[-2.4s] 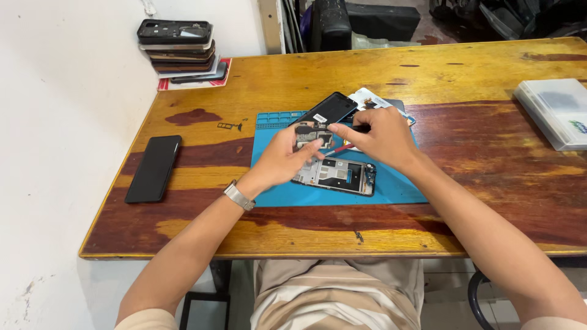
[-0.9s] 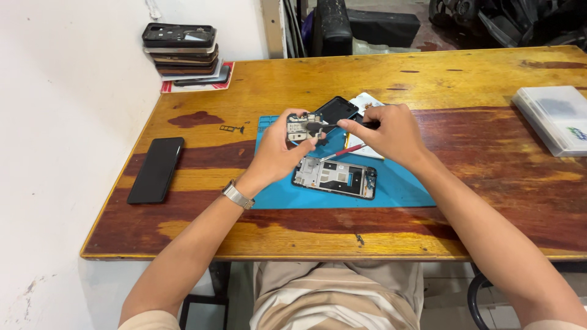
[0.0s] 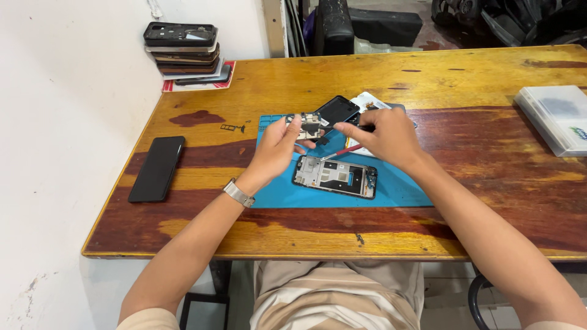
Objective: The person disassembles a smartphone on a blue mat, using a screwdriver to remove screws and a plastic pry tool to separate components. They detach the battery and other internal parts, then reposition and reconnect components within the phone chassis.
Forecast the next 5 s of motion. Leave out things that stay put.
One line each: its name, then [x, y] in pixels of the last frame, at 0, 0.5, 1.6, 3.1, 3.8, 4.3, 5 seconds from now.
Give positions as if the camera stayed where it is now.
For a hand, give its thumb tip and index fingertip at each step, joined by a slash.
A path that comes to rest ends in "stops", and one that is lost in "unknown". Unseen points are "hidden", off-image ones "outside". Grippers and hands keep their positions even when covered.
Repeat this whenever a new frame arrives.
small black cleaning brush: [340, 127] [337, 131] [339, 138] [353, 114] [350, 115] [349, 117] [342, 120]
left hand: [299, 117]/[311, 129] [294, 113]/[310, 125] [303, 118]/[305, 108] [305, 118]/[307, 121] [303, 117]/[310, 122] [301, 117]/[311, 122] [313, 128]/[316, 122]
right hand: [337, 129]/[364, 136] [336, 136]/[362, 145] [339, 141]/[362, 141] [356, 112]/[369, 126] [351, 113]/[367, 120] [350, 117]/[369, 119] [342, 119]/[365, 131]

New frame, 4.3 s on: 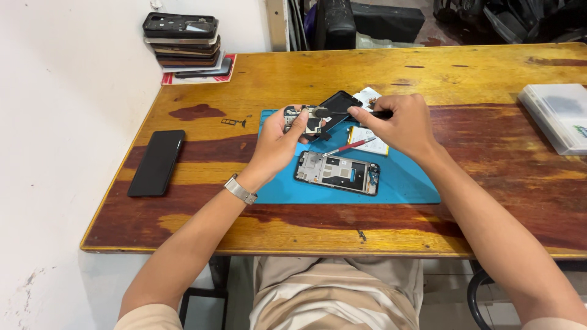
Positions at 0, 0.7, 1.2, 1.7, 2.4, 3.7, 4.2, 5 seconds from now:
phone circuit board: [303, 120] [310, 126] [312, 127] [315, 127] [316, 128] [315, 129] [320, 134] [313, 127]
small black cleaning brush: [353, 113] [347, 116] [347, 117] [360, 106] [359, 111] [367, 100] [344, 122] [338, 125]
left hand: [306, 113]/[315, 117] [317, 124]/[320, 117] [319, 125]/[324, 116] [322, 127]/[328, 117] [322, 127]/[322, 119] [321, 128]/[320, 121] [324, 140]/[322, 108] [315, 136]/[314, 103]
right hand: [354, 113]/[373, 116] [347, 116]/[369, 127] [349, 115]/[372, 124] [362, 106]/[382, 112] [359, 109]/[375, 115] [367, 98]/[389, 105] [344, 123]/[368, 127] [339, 128]/[370, 125]

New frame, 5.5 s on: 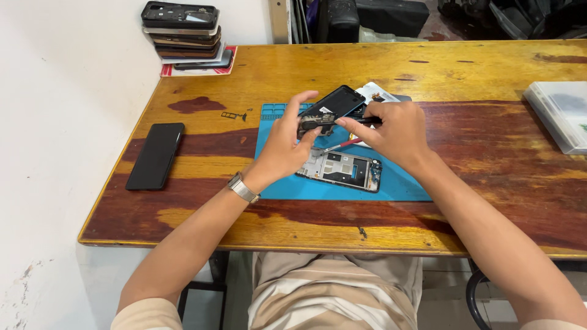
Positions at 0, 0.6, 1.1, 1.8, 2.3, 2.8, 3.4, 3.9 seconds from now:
phone circuit board: [316, 124] [313, 117] [312, 116] [319, 117] [319, 117] [319, 118] [299, 102] [309, 109]
small black cleaning brush: [340, 122] [343, 121] [346, 119] [345, 121] [342, 120] [343, 120] [362, 101] [347, 114]
left hand: [319, 129]/[316, 90] [311, 123]/[304, 78] [309, 122]/[302, 78] [318, 124]/[314, 80] [315, 123]/[314, 79] [317, 127]/[314, 85] [303, 105]/[292, 75] [308, 109]/[303, 82]
right hand: [341, 125]/[368, 124] [344, 122]/[367, 127] [346, 117]/[365, 124] [347, 120]/[365, 133] [344, 120]/[364, 131] [344, 119]/[365, 130] [363, 98]/[378, 109] [348, 114]/[368, 129]

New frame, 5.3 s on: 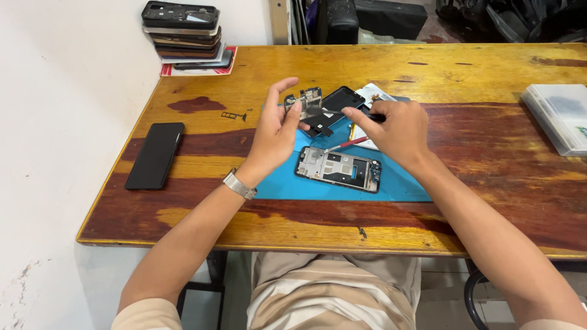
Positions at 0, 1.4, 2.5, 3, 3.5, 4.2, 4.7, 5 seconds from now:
phone circuit board: [304, 104] [307, 108] [313, 110] [313, 112] [314, 111] [315, 112] [320, 119] [316, 112]
small black cleaning brush: [346, 114] [351, 112] [350, 112] [346, 114] [342, 122] [344, 120] [338, 128] [348, 117]
left hand: [301, 102]/[298, 78] [301, 103]/[301, 80] [304, 103]/[312, 84] [302, 102]/[312, 83] [304, 103]/[315, 84] [305, 105]/[316, 89] [299, 101]/[315, 87] [305, 105]/[312, 84]
right hand: [346, 114]/[372, 125] [351, 113]/[374, 122] [350, 113]/[371, 126] [348, 116]/[369, 124] [342, 122]/[362, 129] [345, 122]/[369, 125] [339, 130]/[363, 129] [349, 119]/[375, 119]

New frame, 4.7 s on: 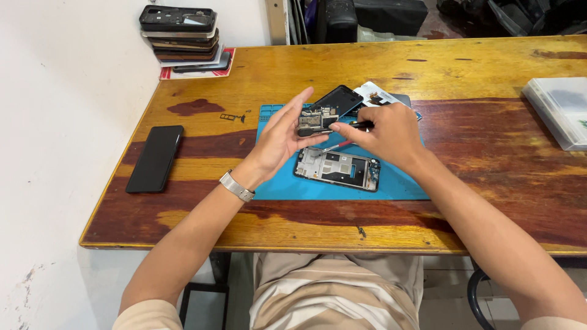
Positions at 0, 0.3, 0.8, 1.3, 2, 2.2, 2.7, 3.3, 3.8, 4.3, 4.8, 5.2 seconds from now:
phone circuit board: [316, 120] [313, 113] [261, 120] [279, 134] [305, 147] [297, 149] [305, 149] [298, 147] [298, 144] [310, 144] stops
small black cleaning brush: [336, 128] [345, 117] [338, 130] [319, 143] [342, 115] [352, 108] [348, 107] [331, 129] [326, 141] [340, 127] [342, 133] [343, 126]
left hand: [295, 102]/[312, 88] [302, 106]/[308, 85] [258, 86]/[281, 98] [254, 89]/[297, 107] [304, 139]/[313, 113] [302, 128]/[300, 117] [293, 101]/[324, 123] [290, 108]/[313, 121] [287, 108]/[310, 114] [304, 128]/[311, 116] [306, 141]/[314, 125] [311, 147]/[314, 122]
right hand: [336, 130]/[361, 129] [346, 119]/[372, 119] [339, 132]/[361, 130] [324, 144]/[341, 147] [345, 117]/[357, 127] [353, 111]/[372, 119] [352, 112]/[368, 119] [334, 130]/[352, 142] [330, 140]/[343, 145] [344, 126]/[361, 139] [345, 135]/[362, 143] [348, 129]/[367, 138]

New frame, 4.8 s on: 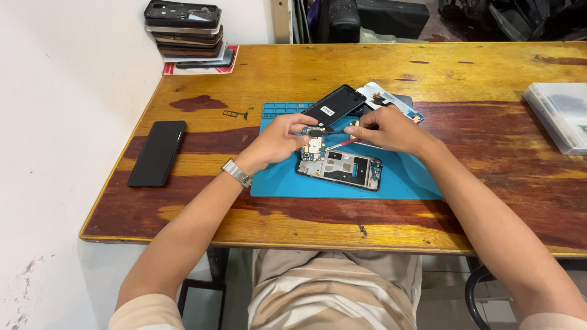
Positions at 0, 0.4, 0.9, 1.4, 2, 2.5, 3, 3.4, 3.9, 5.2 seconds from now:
small black cleaning brush: [345, 131] [346, 124] [348, 129] [350, 130] [350, 141] [353, 127] [349, 143] [351, 136] [345, 146] [342, 145]
left hand: [309, 139]/[317, 123] [314, 145]/[317, 119] [318, 158]/[323, 128] [315, 166]/[328, 127] [313, 163]/[331, 128] [311, 165]/[325, 129] [310, 166]/[324, 133] [313, 167]/[325, 130] [315, 165]/[331, 129] [297, 170]/[325, 134]
right hand: [348, 133]/[364, 142] [351, 127]/[369, 137] [352, 130]/[366, 132] [354, 132]/[371, 132] [355, 143]/[381, 139] [359, 128]/[380, 126] [352, 145]/[374, 143] [354, 140]/[373, 139] [351, 152]/[373, 147] [346, 145]/[372, 141]

